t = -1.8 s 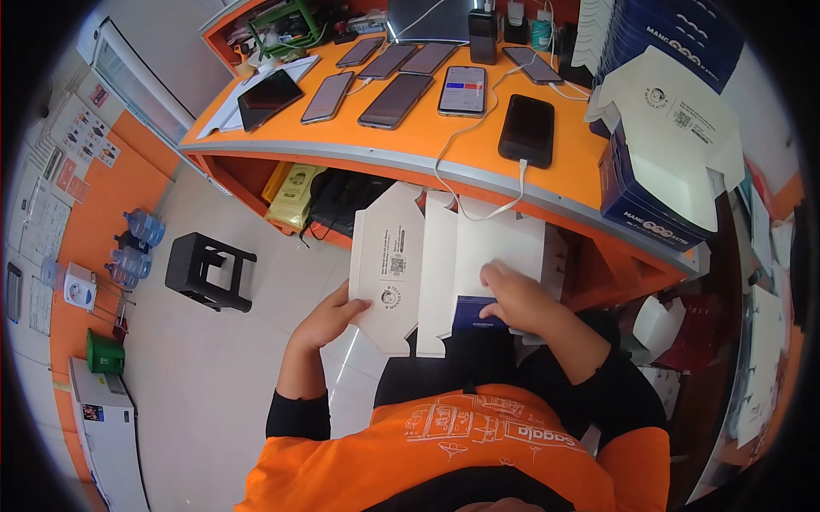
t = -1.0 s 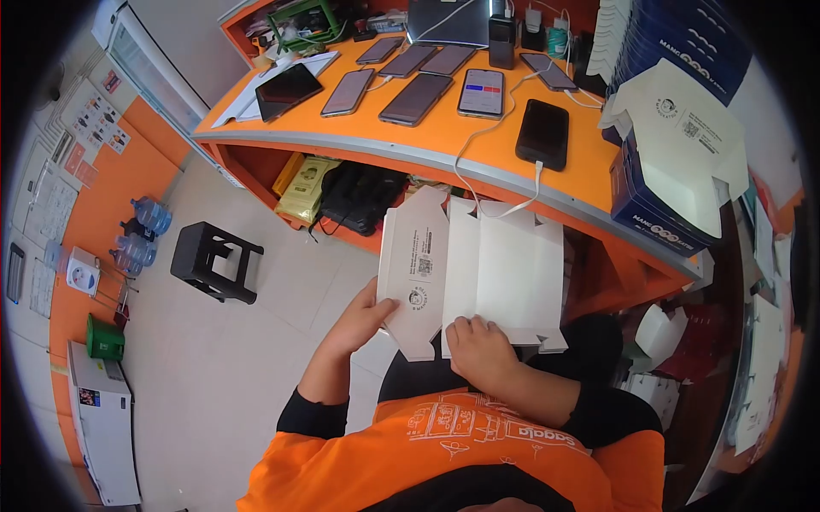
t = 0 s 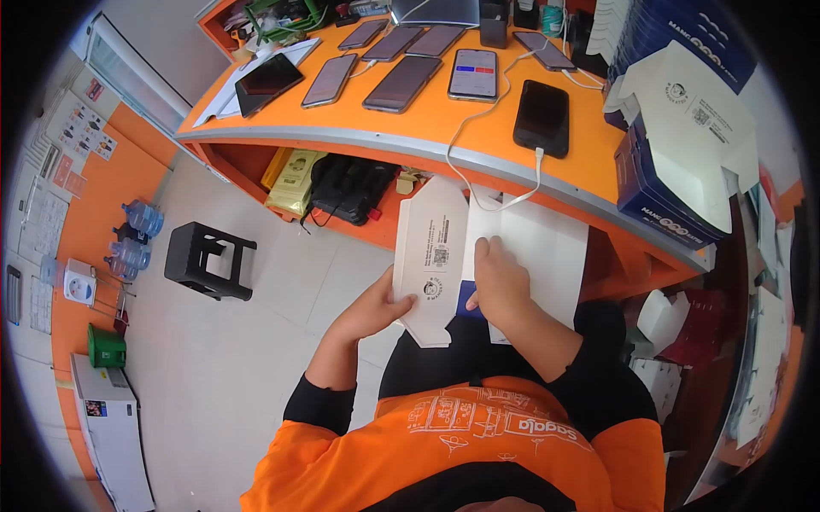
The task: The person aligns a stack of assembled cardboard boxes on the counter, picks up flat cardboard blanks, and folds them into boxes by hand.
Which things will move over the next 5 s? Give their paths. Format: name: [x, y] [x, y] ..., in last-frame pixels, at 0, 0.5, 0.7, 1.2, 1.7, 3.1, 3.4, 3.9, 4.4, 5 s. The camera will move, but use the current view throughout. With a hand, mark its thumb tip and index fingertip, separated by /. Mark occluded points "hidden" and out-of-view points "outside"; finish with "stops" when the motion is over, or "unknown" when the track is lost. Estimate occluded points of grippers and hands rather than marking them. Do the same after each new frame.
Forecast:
stack of flat cardboard box blanks: [487, 264] [487, 269] [486, 269] [497, 268] [529, 288] [484, 267] [479, 283] [478, 279] [473, 273] [473, 281]
left hand: [415, 300]/[414, 265] [413, 304]/[413, 274] [412, 303]/[411, 274] [419, 311]/[405, 281] [456, 352]/[465, 330] [378, 206]/[384, 180] [479, 370]/[507, 331] [463, 380]/[495, 332] [402, 314]/[397, 287] [390, 299]/[420, 305]
right hand: [474, 301]/[485, 262] [436, 357]/[438, 330] [437, 342]/[437, 327] [457, 344]/[459, 333] [476, 353]/[478, 341] [552, 307]/[546, 289] [502, 353]/[495, 347] [579, 282]/[573, 276] [559, 271]/[544, 265] [557, 289]/[541, 283]

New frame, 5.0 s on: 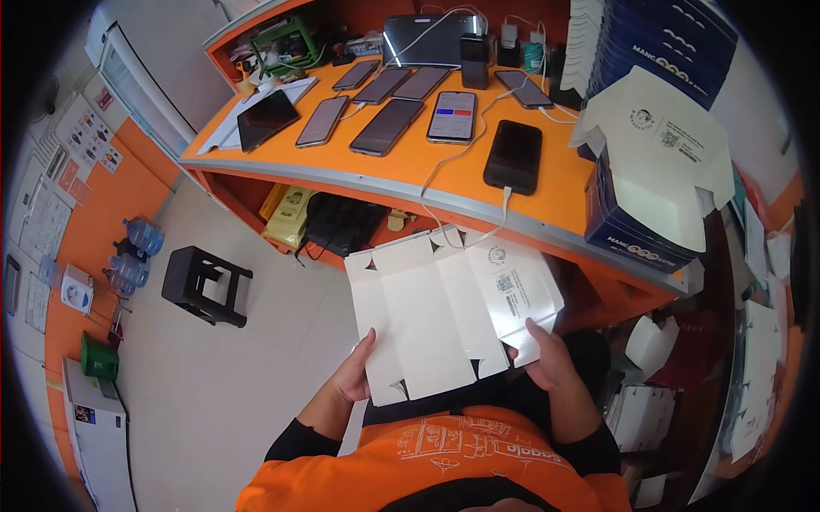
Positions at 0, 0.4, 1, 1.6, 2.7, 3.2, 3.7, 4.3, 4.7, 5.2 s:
stack of flat cardboard box blanks: [448, 314] [447, 315] [453, 324] [447, 321] [425, 305] [421, 297] [427, 308] [430, 301] [432, 290] [437, 298]
left hand: [370, 329]/[400, 335] [373, 355]/[403, 367] [376, 353]/[401, 368] [375, 354]/[394, 370] [363, 351]/[366, 359] [362, 347]/[363, 355] [361, 349]/[366, 358] [373, 350]/[375, 360] [378, 343]/[378, 354] [378, 343]/[382, 348]
right hand: [529, 319]/[514, 315] [538, 316]/[518, 313] [532, 350]/[524, 335] [511, 379]/[508, 350] [482, 376]/[481, 360] [477, 346]/[490, 304] [464, 374]/[456, 346] [453, 359]/[462, 359] [459, 324]/[467, 286] [441, 367]/[437, 322]

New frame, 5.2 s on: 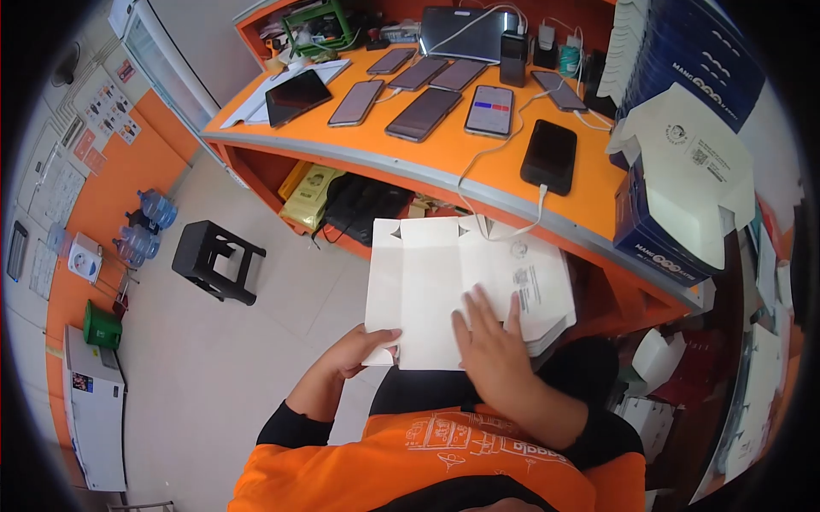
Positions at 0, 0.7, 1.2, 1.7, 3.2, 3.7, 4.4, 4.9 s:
stack of flat cardboard box blanks: [464, 289] [495, 297] [502, 288] [513, 289] [511, 285] [569, 342] hidden hidden
left hand: [400, 330]/[402, 336] [432, 331]/[428, 322] [426, 325]/[423, 318] [450, 306]/[434, 303] [436, 307]/[434, 300] [329, 252]/[357, 256] [497, 314]/[501, 271] [489, 308]/[493, 268]
right hand: [462, 360]/[464, 313] [467, 360]/[462, 338] [459, 330]/[461, 307] [473, 315]/[492, 278] [483, 341]/[469, 321] [552, 394]/[549, 370] unknown

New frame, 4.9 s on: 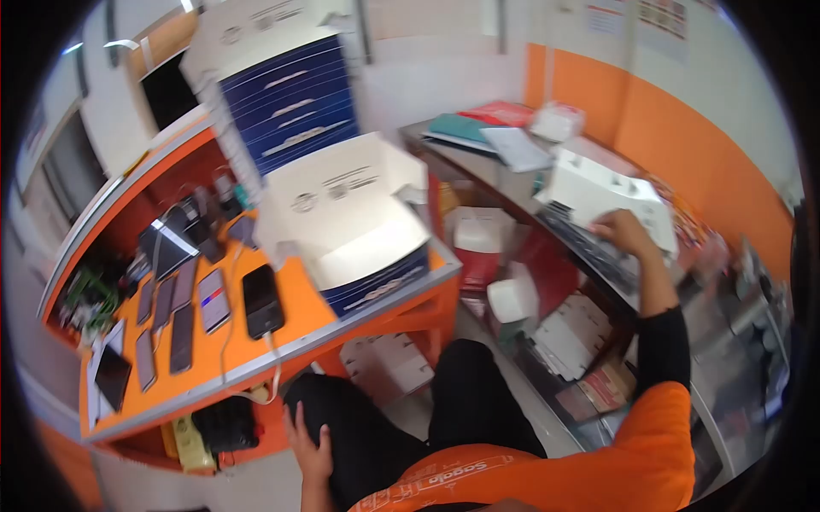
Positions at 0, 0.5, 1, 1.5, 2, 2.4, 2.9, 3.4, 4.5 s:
stack of flat cardboard box blanks: [610, 202] [592, 211] stops
blue and white cardboard box blank: hidden [599, 185] [660, 118] [433, 427] [370, 395] [379, 391] [375, 410] [387, 398] [381, 389]
right hand: [593, 231]/[597, 229] [605, 209]/[617, 210] [663, 147]/[670, 142] [473, 400]/[466, 396] [293, 384]/[291, 362] [242, 319]/[257, 274] [254, 320]/[260, 275] [348, 395]/[334, 379] [401, 371]/[397, 358]

